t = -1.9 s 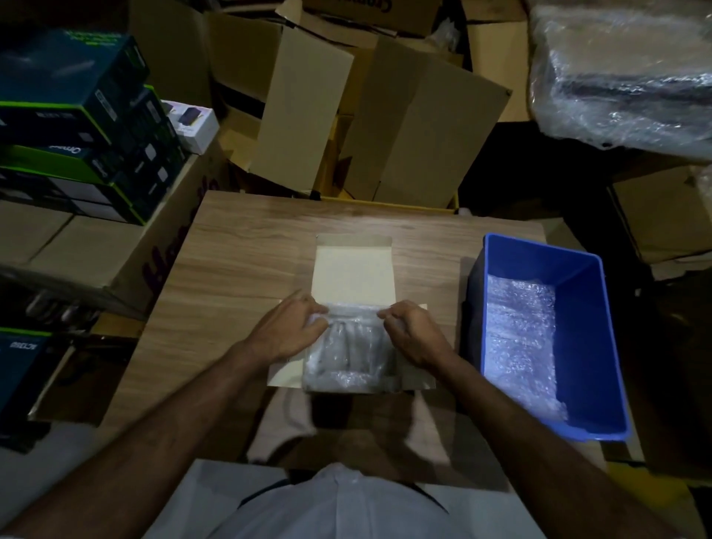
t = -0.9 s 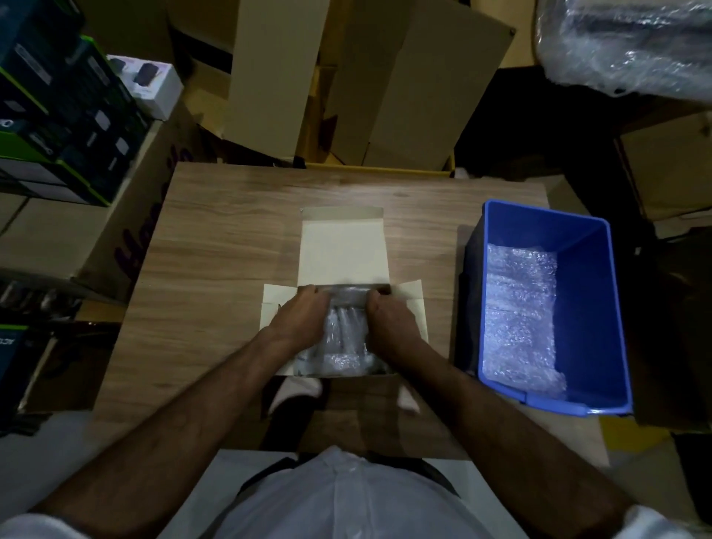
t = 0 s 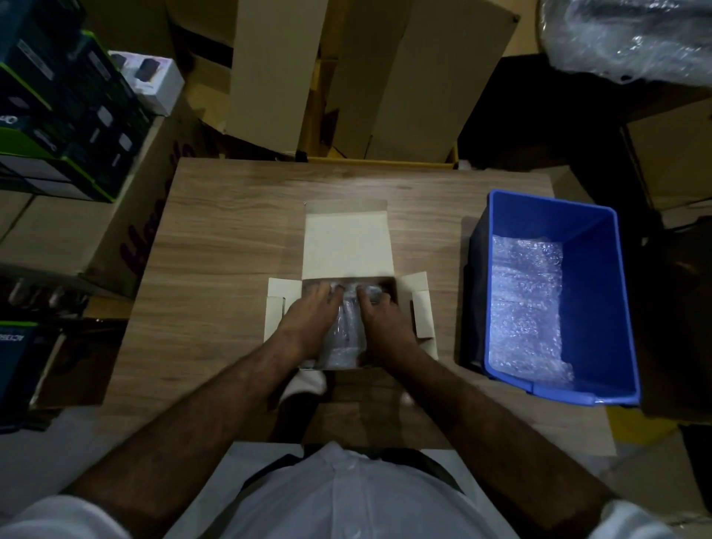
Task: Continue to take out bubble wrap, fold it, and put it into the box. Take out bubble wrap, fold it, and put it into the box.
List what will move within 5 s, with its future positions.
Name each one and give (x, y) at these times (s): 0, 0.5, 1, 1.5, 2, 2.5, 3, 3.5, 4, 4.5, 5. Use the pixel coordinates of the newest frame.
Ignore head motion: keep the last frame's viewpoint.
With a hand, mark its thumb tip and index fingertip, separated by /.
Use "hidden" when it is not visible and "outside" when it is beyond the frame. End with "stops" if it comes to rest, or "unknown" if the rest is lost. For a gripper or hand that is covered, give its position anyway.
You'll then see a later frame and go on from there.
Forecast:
bubble wrap sheet: (527, 327) (527, 327) (527, 327) (527, 327) (531, 327) (571, 325) (571, 324) (446, 325) (367, 333) (335, 350) (340, 330)
left hand: (320, 333)/(340, 281) (325, 275)/(329, 239) (452, 304)/(446, 264) (509, 294)/(506, 255) (502, 293)/(512, 253) (506, 302)/(518, 256) (534, 288)/(550, 254) (445, 282)/(449, 255) (303, 283)/(315, 273) (288, 308)/(294, 313) (314, 299)/(320, 276)
right hand: (353, 358)/(361, 282) (414, 290)/(400, 251) (482, 306)/(497, 267) (523, 367)/(525, 320) (528, 338)/(521, 335) (577, 314)/(573, 306) (593, 307)/(587, 294) (503, 315)/(490, 281) (398, 282)/(380, 294) (376, 322)/(362, 326) (392, 301)/(374, 312)

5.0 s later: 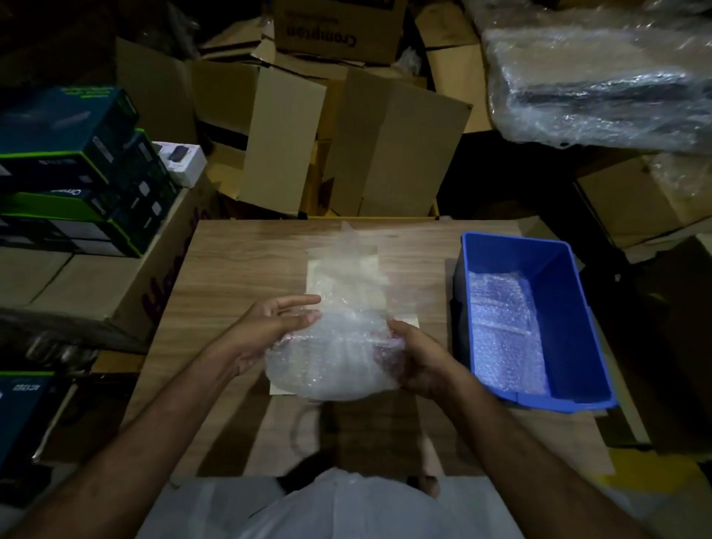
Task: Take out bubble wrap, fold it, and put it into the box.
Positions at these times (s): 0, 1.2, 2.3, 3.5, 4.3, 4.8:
bubble wrap sheet: (339, 342) (352, 329) (349, 355) (347, 365) stops
left hand: (317, 318)/(322, 300) (322, 305)/(289, 257) (297, 351)/(312, 345) (305, 350)/(313, 343) (323, 388)/(310, 372) (337, 382)/(329, 328)
right hand: (384, 322)/(369, 335) (384, 310)/(418, 266) (388, 352)/(379, 343) (383, 369)/(379, 362) (385, 376)/(373, 368) (383, 376)/(373, 367)

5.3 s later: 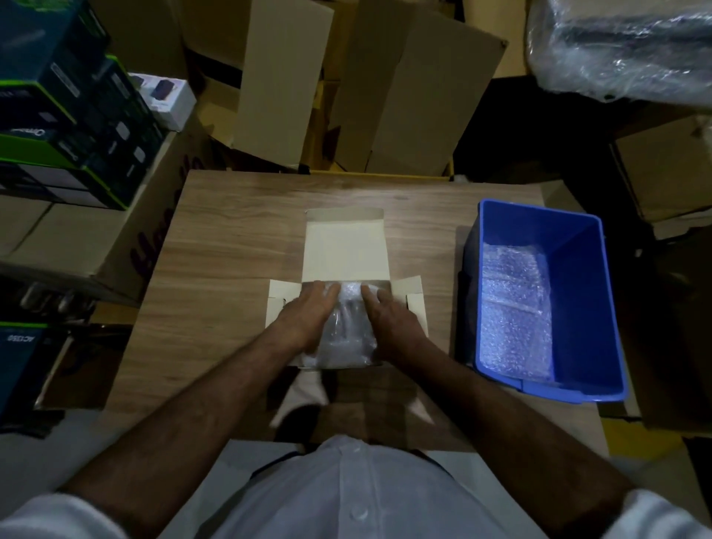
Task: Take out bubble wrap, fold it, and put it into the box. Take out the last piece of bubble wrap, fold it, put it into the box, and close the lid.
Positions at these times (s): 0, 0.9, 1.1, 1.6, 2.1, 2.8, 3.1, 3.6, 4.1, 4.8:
bubble wrap sheet: (348, 332) (344, 333) (348, 333) (347, 331) (328, 324) (328, 324) (328, 324) (328, 324) (328, 324) hidden
bubble wrap sheet: (516, 322) (516, 322) (516, 322) (516, 322) (516, 322) (516, 322) (503, 317) (519, 320) (545, 308) (385, 320)
left hand: (317, 353)/(336, 281) (319, 351)/(328, 298) (332, 346)/(330, 288) (334, 353)/(333, 291) (391, 332)/(385, 292) (513, 307)/(501, 273) (496, 302)/(504, 262) (508, 307)/(509, 258) (524, 274)/(525, 270) (364, 270)/(319, 221)
right hand: (368, 351)/(367, 282) (360, 344)/(360, 288) (360, 344)/(360, 290) (355, 352)/(362, 286) (415, 319)/(416, 277) (528, 345)/(544, 302) (527, 314)/(523, 288) (550, 300)/(545, 282) (567, 290)/(581, 260) (418, 285)/(443, 233)

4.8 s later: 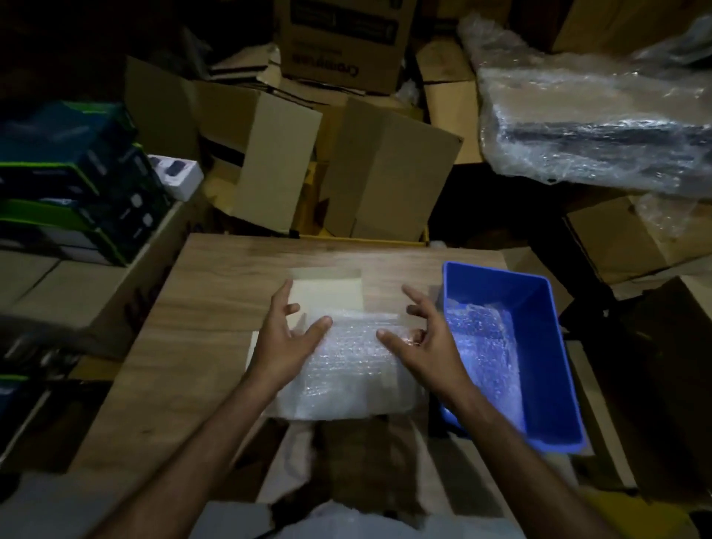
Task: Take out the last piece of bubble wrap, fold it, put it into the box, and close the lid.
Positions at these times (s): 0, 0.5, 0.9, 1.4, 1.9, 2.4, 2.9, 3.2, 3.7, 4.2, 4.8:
bubble wrap sheet: (350, 365) (318, 378) (323, 377) stops
left hand: (332, 318)/(296, 276) (301, 360)/(296, 366) (303, 359)/(286, 343) (306, 396)/(309, 343) (316, 389)/(309, 344) (348, 374)/(346, 335) (462, 358)/(460, 328) (458, 356)/(460, 321) (459, 362)/(469, 324) (464, 368)/(462, 330) (458, 363)/(462, 315)
right hand: (380, 332)/(402, 287) (343, 362)/(355, 369) (353, 357)/(364, 338) (338, 400)/(341, 350) (326, 403)/(337, 343) (376, 371)/(378, 328) (479, 402)/(492, 351) (482, 398)/(479, 357) (487, 372)/(482, 362) (479, 403)/(474, 360) (491, 362)/(493, 356)

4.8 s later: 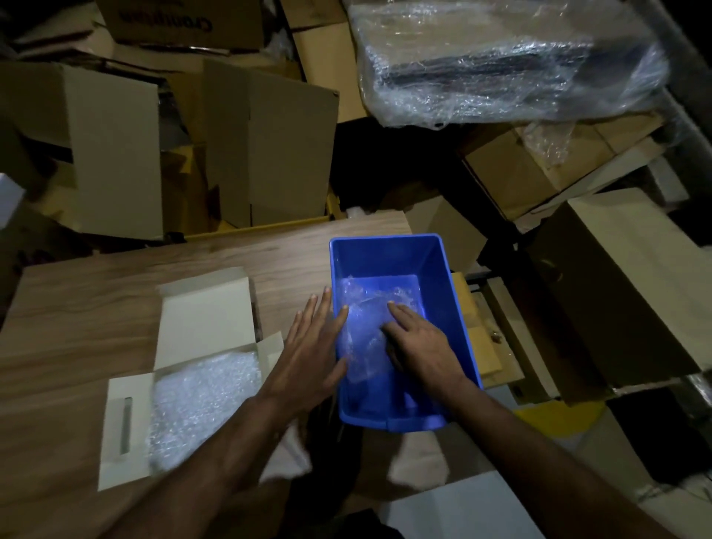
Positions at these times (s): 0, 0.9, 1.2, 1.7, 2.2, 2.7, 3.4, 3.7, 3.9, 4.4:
bubble wrap sheet: (372, 328) (172, 368) (168, 406) (178, 425) (186, 423) (161, 423) (187, 411) (198, 405) (206, 399) (206, 405)
left hand: (348, 357)/(344, 302) (136, 358)/(154, 360) (126, 363)/(150, 373) (130, 403)/(115, 394) (143, 444)/(137, 389) (89, 407)/(106, 403) (156, 417)/(126, 381) (191, 434)/(166, 371) (212, 419)/(178, 374) (195, 436)/(181, 375)
right hand: (388, 342)/(390, 335) (203, 321)/(204, 336) (193, 372)/(217, 360) (226, 374)/(225, 357) (236, 409)/(244, 342) (236, 380)/(245, 376) (235, 384)/(253, 320) (229, 425)/(225, 358) (218, 423)/(234, 350) (223, 412)/(228, 352)

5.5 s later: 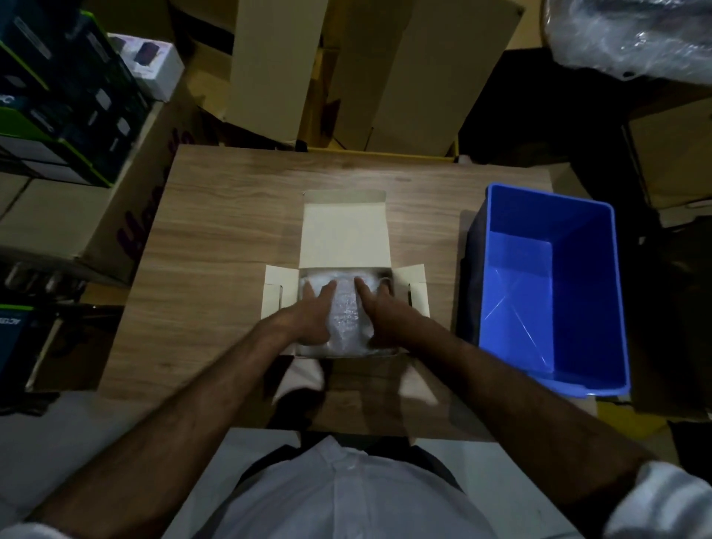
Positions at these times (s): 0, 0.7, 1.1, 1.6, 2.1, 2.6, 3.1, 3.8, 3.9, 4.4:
left hand: (322, 335)/(330, 275) (331, 333)/(331, 281) (340, 311)/(342, 264) (297, 306)/(303, 262) (322, 333)/(323, 299) (337, 268)/(327, 200) (324, 210)/(327, 175) (315, 340)/(323, 318) (316, 348)/(322, 329) (305, 353)/(319, 336)
right hand: (369, 339)/(363, 273) (366, 336)/(363, 273) (374, 315)/(378, 273) (380, 314)/(386, 274) (357, 326)/(359, 304) (356, 260)/(381, 211) (363, 221)/(384, 162) (368, 348)/(363, 316) (368, 349)/(363, 326) (371, 377)/(368, 343)

